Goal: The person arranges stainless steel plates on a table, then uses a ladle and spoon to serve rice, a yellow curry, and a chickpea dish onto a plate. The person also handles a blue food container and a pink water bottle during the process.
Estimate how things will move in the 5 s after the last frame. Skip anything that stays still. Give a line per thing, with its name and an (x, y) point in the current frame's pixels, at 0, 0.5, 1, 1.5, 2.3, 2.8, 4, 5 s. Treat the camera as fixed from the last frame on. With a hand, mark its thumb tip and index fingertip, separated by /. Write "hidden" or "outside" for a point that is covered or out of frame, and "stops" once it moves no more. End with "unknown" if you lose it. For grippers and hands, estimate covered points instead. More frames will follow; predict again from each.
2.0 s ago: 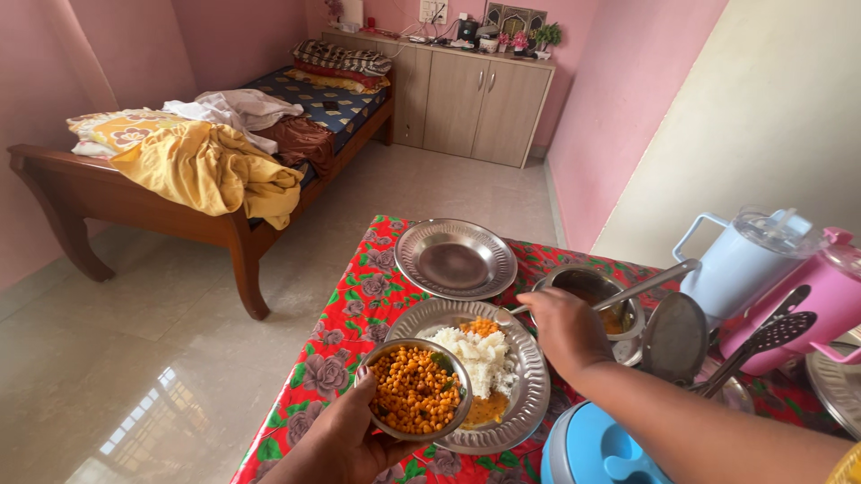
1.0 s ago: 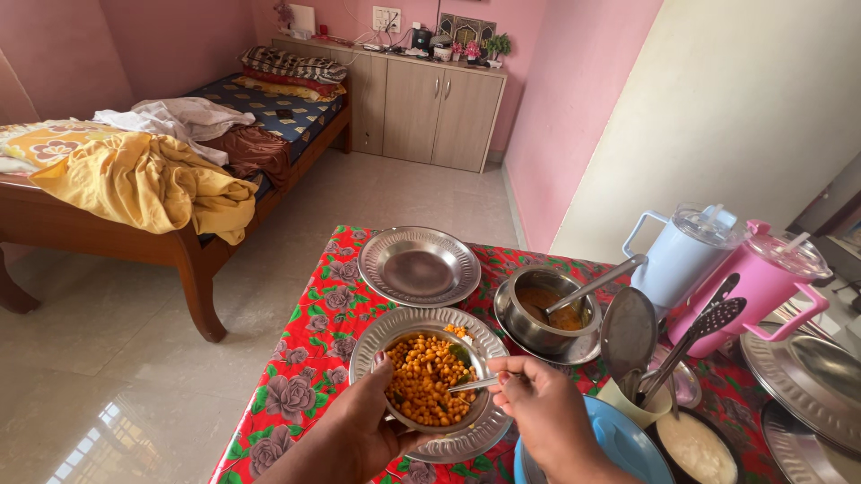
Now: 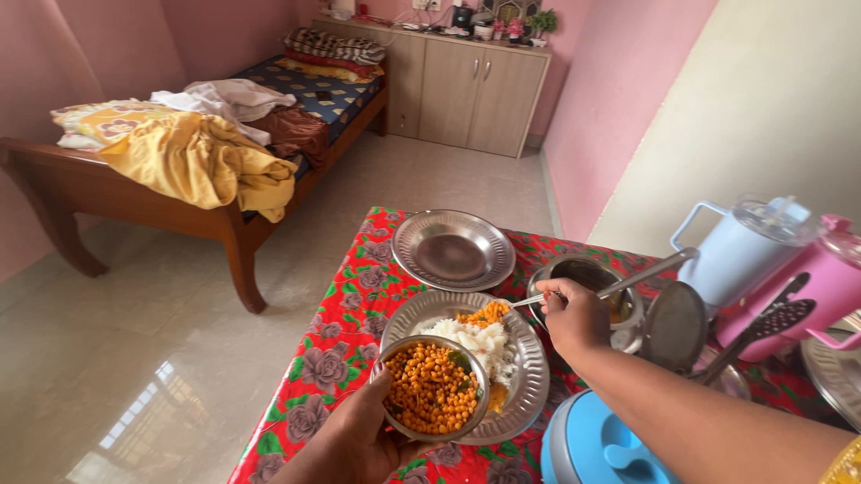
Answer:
small steel bowl of chickpeas: (430, 389) (436, 388) (458, 382) (457, 385) (439, 389) (454, 387) (489, 381) (492, 389)
steel chickpea spoon: (522, 302) (537, 290) (495, 385) (509, 354) (527, 304) (548, 300) (533, 400) (535, 410)
small round steel lid: (727, 379) (727, 379) (727, 379) (727, 379) (727, 379) (727, 379) (727, 379) (855, 355)
left hand: (380, 372)/(414, 374) (388, 368)/(419, 372) (409, 359)/(438, 373) (410, 364)/(436, 377) (389, 371)/(420, 378) (410, 364)/(438, 374) (442, 360)/(468, 370) (447, 362)/(473, 374)
right hand: (551, 297)/(540, 288) (583, 282)/(571, 269) (527, 376)/(520, 362) (560, 350)/(544, 340) (550, 295)/(542, 284) (599, 298)/(587, 283) (779, 386)/(774, 383) outside

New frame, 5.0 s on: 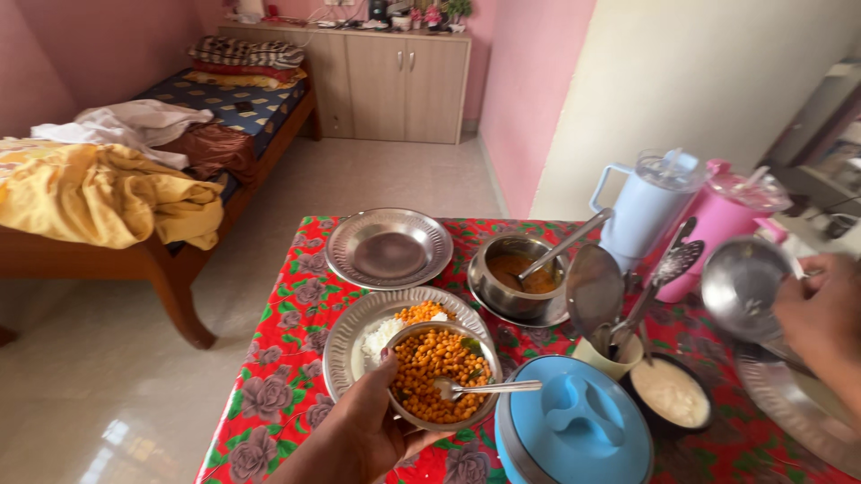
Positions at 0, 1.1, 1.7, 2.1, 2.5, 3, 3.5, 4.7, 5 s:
small steel bowl of chickpeas: (441, 376) (445, 317) (453, 332) (465, 339) (469, 363) (497, 407) (707, 396) (690, 318) (698, 327)
steel chickpea spoon: (484, 389) (486, 324) (492, 335) (505, 348) (513, 381) (544, 448) (760, 442) (690, 342) (695, 347)
small round steel lid: (748, 286) (541, 241) (536, 259) stops
left hand: (393, 359)/(423, 365) (402, 303)/(427, 310) (408, 320)/(434, 327) (418, 322)/(447, 330) (420, 339)/(450, 349) (446, 341)/(490, 376) (528, 389)/(530, 406) (613, 380)/(520, 397) (633, 376)/(530, 386)
right hand: (786, 280)/(794, 279) (552, 211)/(550, 208) (545, 219)/(535, 214) (583, 149)/(568, 156) (547, 339)/(548, 358) (571, 418)/(562, 420) (792, 416)/(769, 413) (735, 346)/(725, 347) (739, 388)/(733, 399)

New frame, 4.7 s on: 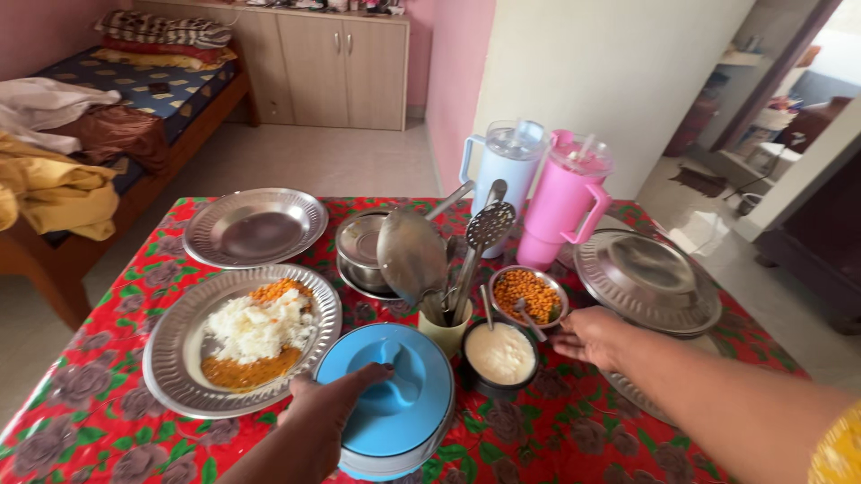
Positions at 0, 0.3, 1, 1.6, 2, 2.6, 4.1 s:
black bowl of curd: (499, 356) (499, 356) (495, 370) (516, 375) (464, 354) (274, 353) (184, 340)
steel curd spoon: (487, 309) (487, 309) (487, 309) (503, 319) (452, 282) (299, 272) (257, 292)
left hand: (390, 354)/(322, 377) (404, 348)/(327, 365) (383, 372)/(321, 372) (345, 377)/(327, 380) (327, 333)/(319, 331) (198, 362)/(239, 355) (112, 350)/(159, 352)
right hand: (564, 322)/(558, 323) (553, 359)/(550, 369) (525, 394)/(525, 376) (549, 386)/(544, 370) (515, 351)/(495, 352) (305, 369)/(333, 337) (210, 257)/(216, 251)

